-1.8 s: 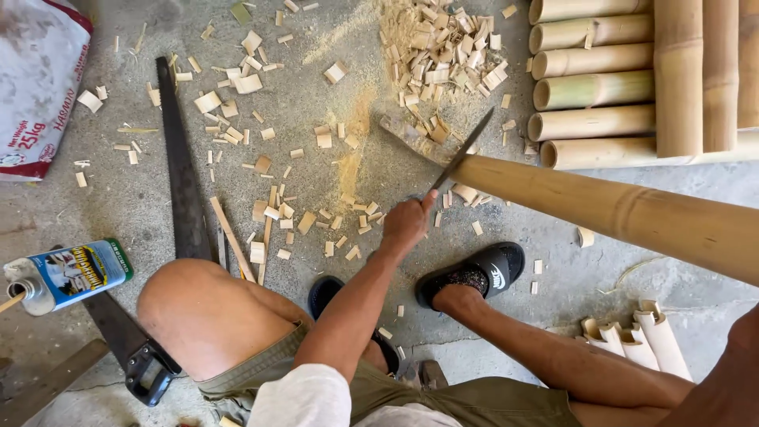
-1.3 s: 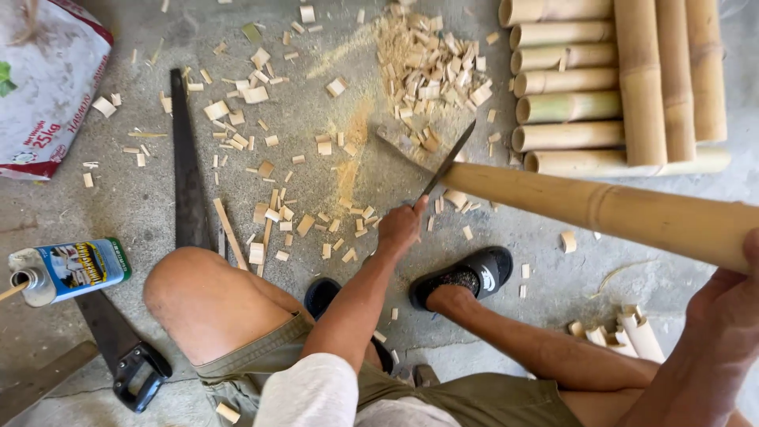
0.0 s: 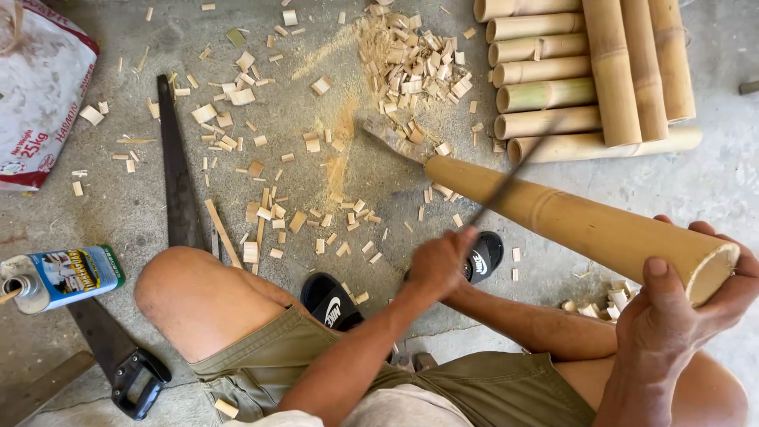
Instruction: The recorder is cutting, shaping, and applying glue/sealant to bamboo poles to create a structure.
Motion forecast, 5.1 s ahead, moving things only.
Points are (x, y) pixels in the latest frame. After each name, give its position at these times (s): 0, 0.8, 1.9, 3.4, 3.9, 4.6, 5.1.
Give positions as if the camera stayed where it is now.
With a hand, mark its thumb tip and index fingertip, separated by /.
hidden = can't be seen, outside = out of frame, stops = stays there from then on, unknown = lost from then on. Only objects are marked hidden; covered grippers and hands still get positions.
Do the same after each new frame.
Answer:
machete with wooden handle: (499, 193) (495, 175) (413, 166) (509, 196) (521, 211) (497, 197) (518, 209)
long bamboo pole: (563, 219) (568, 205) (575, 199) (556, 235) (551, 238) (554, 234) (552, 243)
left hand: (478, 238)/(460, 255) (457, 213)/(443, 235) (397, 198)/(390, 229) (482, 250)/(458, 267) stops
right hand: (657, 261)/(721, 245) (678, 253)/(718, 230) (717, 234)/(711, 231) (651, 299)/(682, 278) (647, 293)/(681, 283) (658, 300)/(684, 293) (656, 297)/(688, 282)

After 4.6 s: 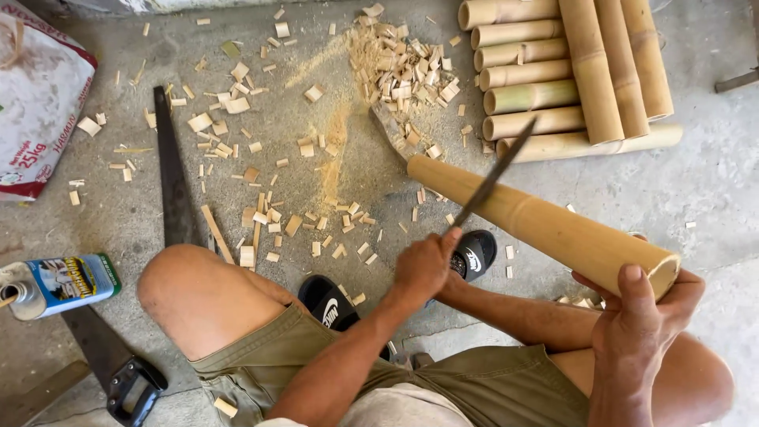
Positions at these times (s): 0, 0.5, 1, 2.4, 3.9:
machete with wooden handle: (482, 192) (502, 202) (556, 215) (558, 224) (539, 194)
left hand: (468, 244)/(450, 265) (466, 244)/(447, 265) (485, 262)/(466, 282) (496, 268)/(475, 279) (493, 252)/(470, 270)
right hand: (633, 272)/(658, 269) (631, 269)/(660, 258) (619, 271)/(646, 257) (640, 262)/(652, 259) (648, 258)/(660, 258)

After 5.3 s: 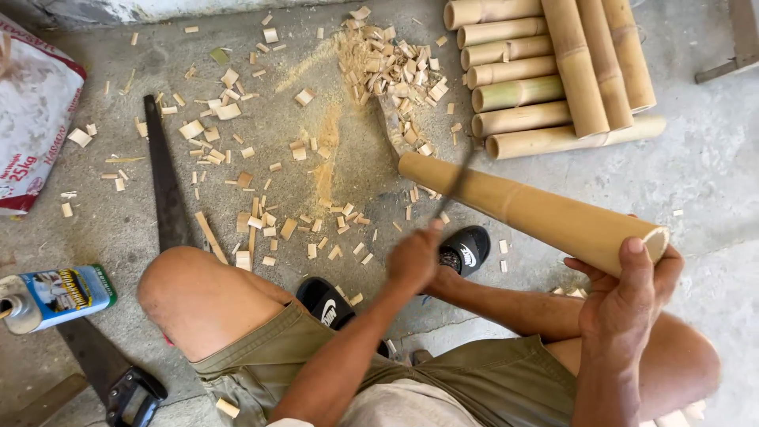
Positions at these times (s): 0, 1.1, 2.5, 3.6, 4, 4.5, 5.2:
machete with wooden handle: (449, 193) (351, 172) (362, 171) (347, 179) (338, 184) (344, 185) (370, 195)
long bamboo pole: (529, 209) (514, 223) (516, 213) (510, 211) (478, 219) (431, 267) (497, 244)
left hand: (438, 233)/(432, 248) (351, 204)/(369, 237) (362, 207)/(378, 238) (351, 209)/(370, 237) (361, 213)/(366, 236) (369, 218)/(370, 234) (386, 226)/(386, 248)
right hand: (636, 244)/(645, 236) (582, 289)/(643, 252) (553, 266)/(627, 238) (551, 263)/(618, 245) (495, 272)/(542, 222) (437, 376)/(460, 340) (529, 303)/(597, 260)

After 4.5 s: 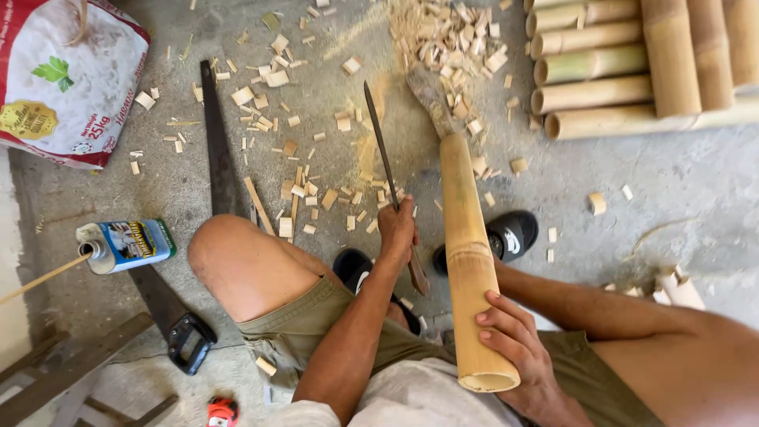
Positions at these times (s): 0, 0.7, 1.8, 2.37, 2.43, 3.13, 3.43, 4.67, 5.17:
machete with wooden handle: (385, 164) (413, 175) (586, 208) (614, 218) (605, 212) (123, 200) (71, 266) (207, 289) (225, 322)
long bamboo pole: (468, 255) (543, 236) (590, 236) (585, 231) (584, 231) (603, 194) (689, 138) hidden hidden
left hand: (409, 198)/(410, 215) (427, 207)/(425, 230) (530, 253)/(498, 271) (541, 263)/(505, 270) (527, 253)/(498, 267) (225, 248)/(239, 276) (229, 309)/(241, 334) (254, 315)/(242, 328) (265, 342)/(259, 352)
right hand: (465, 365)/(492, 333) (574, 304)/(665, 264) (644, 308)/(741, 279) (639, 307)/(735, 277) (645, 309)/(737, 279) (574, 186)/(628, 179) (746, 142)/(735, 89) unknown

